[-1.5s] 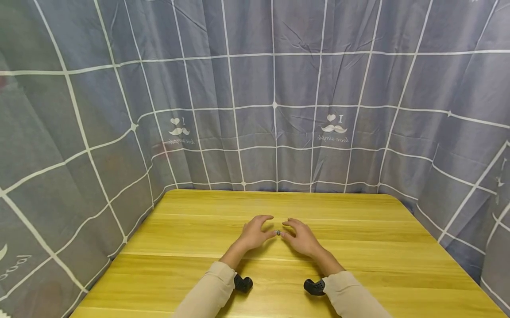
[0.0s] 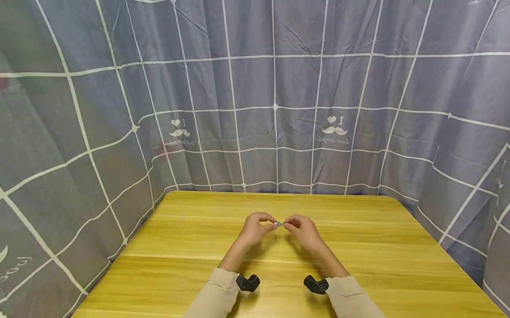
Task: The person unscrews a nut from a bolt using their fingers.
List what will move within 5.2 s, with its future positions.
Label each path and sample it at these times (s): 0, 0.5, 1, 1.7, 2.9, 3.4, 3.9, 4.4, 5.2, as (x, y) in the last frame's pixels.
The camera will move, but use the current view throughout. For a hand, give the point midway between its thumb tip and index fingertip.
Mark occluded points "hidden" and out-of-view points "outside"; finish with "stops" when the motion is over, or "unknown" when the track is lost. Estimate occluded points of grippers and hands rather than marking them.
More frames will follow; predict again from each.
silver metal bolt: (280, 224) (283, 215) (282, 209) stops
small metal nut: (279, 224) (282, 215) (282, 209) stops
left hand: (275, 225) (278, 216) (278, 209) stops
right hand: (281, 226) (284, 216) (282, 208) (279, 212) (277, 210) (277, 209) (277, 210) (277, 213) (277, 208)

